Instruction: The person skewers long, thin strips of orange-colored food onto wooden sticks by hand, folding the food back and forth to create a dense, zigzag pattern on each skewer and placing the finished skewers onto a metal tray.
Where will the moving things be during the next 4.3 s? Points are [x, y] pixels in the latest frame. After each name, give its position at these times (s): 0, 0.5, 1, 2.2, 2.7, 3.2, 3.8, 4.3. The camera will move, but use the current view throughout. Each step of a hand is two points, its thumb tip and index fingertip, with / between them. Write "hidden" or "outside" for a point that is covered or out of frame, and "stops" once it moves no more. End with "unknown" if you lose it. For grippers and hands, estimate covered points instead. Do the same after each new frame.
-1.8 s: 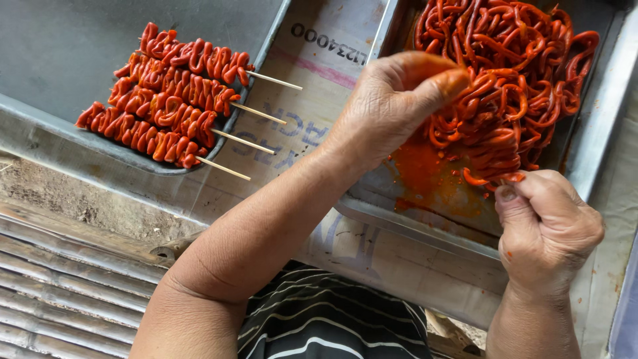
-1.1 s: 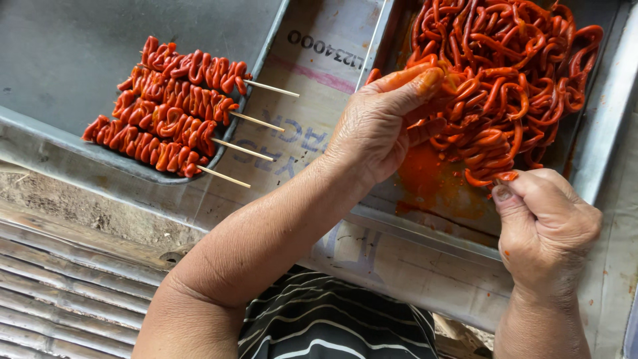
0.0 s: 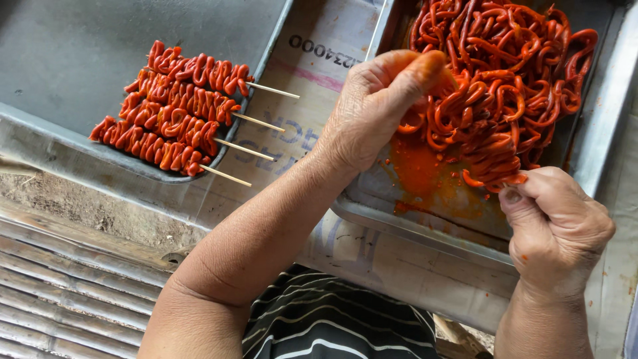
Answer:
wooden skewer threaded with orange food strip: [482, 138] [475, 142] [468, 144] [471, 136] [465, 134] [462, 138] [465, 136] [456, 129]
left hand: [435, 75]/[444, 75] [421, 82]/[431, 73] [421, 77]/[428, 65] [409, 58]/[429, 59] [421, 69]/[432, 73] [433, 81]/[438, 85] [443, 81]/[458, 79] [439, 70]/[455, 83]
right hand: [503, 183]/[505, 187] [499, 183]/[504, 187] [493, 183]/[499, 188] [496, 184]/[503, 187] [493, 182]/[499, 182] [485, 182]/[491, 178] [480, 181]/[486, 179] [475, 181]/[480, 179]

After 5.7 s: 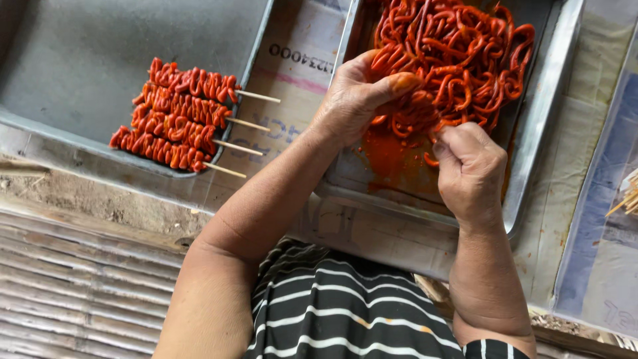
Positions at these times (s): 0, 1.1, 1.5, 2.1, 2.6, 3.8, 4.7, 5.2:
wooden skewer threaded with orange food strip: [414, 98] [403, 98] [405, 93] [400, 92] [409, 103] [405, 104] [406, 111] [422, 115]
left hand: [412, 75]/[416, 50] [390, 59]/[402, 50] [394, 66]/[408, 51] [373, 45]/[390, 44] [403, 80]/[406, 70] [414, 114]/[417, 96] [400, 105]/[408, 86] [411, 98]/[415, 69]
right hand: [439, 139]/[437, 132] [433, 134]/[435, 134] [426, 135]/[431, 136] [426, 136]/[428, 135] [430, 141]/[433, 142] [428, 149]/[430, 149] [432, 157]/[432, 151] [457, 156]/[451, 154]

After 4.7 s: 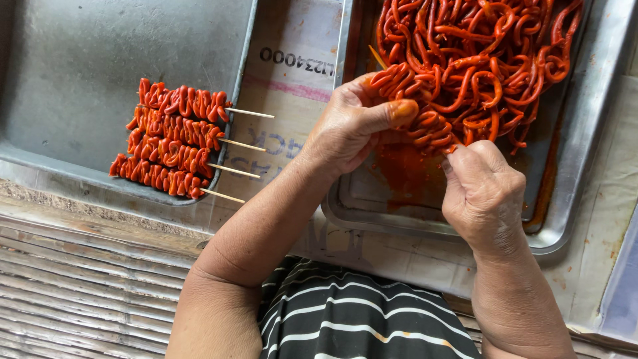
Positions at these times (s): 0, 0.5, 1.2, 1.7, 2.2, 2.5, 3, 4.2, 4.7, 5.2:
wooden skewer threaded with orange food strip: [415, 110] [434, 113] [528, 96] [524, 99] [535, 93] [496, 84] [446, 111] [435, 110] stops
left hand: [406, 106]/[416, 79] [416, 99]/[419, 62] [367, 133]/[367, 132] [432, 80]/[443, 80] [450, 83]/[463, 80] [403, 61]/[417, 50] [360, 50]/[371, 37] [395, 65]/[402, 52] [372, 53]/[393, 72] [377, 60]/[388, 49]
right hand: [452, 158]/[450, 153] [482, 155]/[474, 155] [542, 162]/[544, 159] [537, 161]/[536, 159] [541, 159]/[541, 152] [526, 150]/[528, 152] [481, 153]/[490, 159] [485, 157]/[485, 158] [480, 155]/[486, 155] [478, 158]/[485, 159]

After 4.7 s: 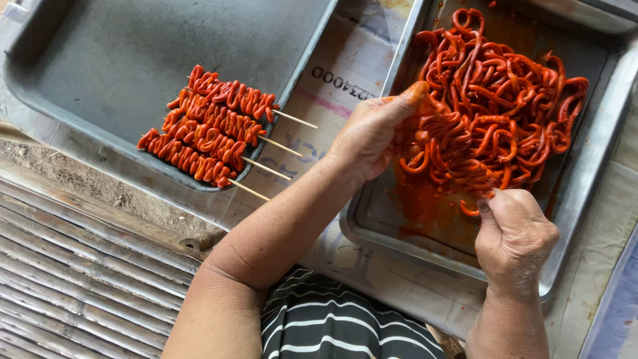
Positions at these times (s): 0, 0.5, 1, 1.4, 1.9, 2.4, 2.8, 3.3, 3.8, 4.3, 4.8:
wooden skewer threaded with orange food strip: [452, 150] [450, 148] [463, 150] [464, 151] [465, 152] [461, 151] [457, 152] [456, 150] [469, 148] [469, 144] [458, 147]
left hand: [416, 88]/[426, 109] [415, 95]/[425, 90] [425, 105]/[434, 97] [430, 115]/[437, 111] [423, 92]/[435, 99] [416, 96]/[422, 82] [418, 97]/[420, 86] [418, 103]/[422, 96] [434, 111]/[430, 84] [424, 110]/[438, 117] [414, 95]/[434, 103]
right hand: [479, 196]/[486, 197] [477, 199]/[484, 200] [494, 195]/[495, 196] [502, 197]/[497, 193] [491, 195]/[496, 196] [493, 195]/[497, 196] [492, 195]/[499, 199] [490, 196]/[497, 200] [489, 196]/[492, 203] [491, 193]/[493, 197] [486, 197]/[490, 200]

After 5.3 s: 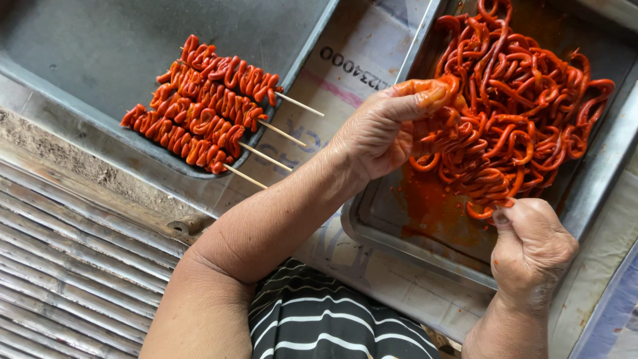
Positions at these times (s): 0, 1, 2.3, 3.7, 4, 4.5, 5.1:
wooden skewer threaded with orange food strip: [471, 152] [471, 155] [449, 171] [470, 174] [469, 174] [462, 175] [459, 174]
left hand: [434, 91]/[445, 87] [440, 99]/[444, 83] [429, 108]/[428, 99] [442, 134]/[466, 103] [444, 129]/[466, 109] [431, 133]/[423, 138] [430, 129]/[426, 133]
right hand: [494, 207]/[500, 210] [493, 207]/[495, 211] [470, 221]/[474, 224] [482, 233]/[483, 231] [480, 232]/[477, 231] [474, 229]/[477, 227] [471, 226]/[474, 228]

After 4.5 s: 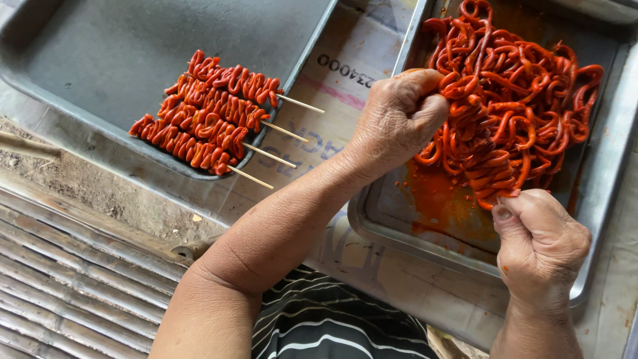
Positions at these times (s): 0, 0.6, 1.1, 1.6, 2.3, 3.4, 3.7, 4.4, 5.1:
wooden skewer threaded with orange food strip: [477, 140] [472, 141] [466, 141] [482, 135] [466, 143] [462, 136] [466, 145] [500, 129] [248, 54]
left hand: [437, 97]/[429, 105] [435, 95]/[431, 101] [433, 92]/[430, 96] [428, 69]/[448, 49] [450, 88]/[457, 78] [420, 69]/[443, 76] [450, 117]/[461, 114] [459, 168]/[465, 160] [484, 163]/[489, 153]
right hand: [497, 202]/[501, 198] [494, 199]/[497, 202] [488, 200]/[489, 205] [500, 192]/[505, 196] [490, 201]/[494, 201] [492, 205]/[498, 198] [498, 218]/[496, 205] [523, 206]/[511, 196] [308, 80]/[300, 77]

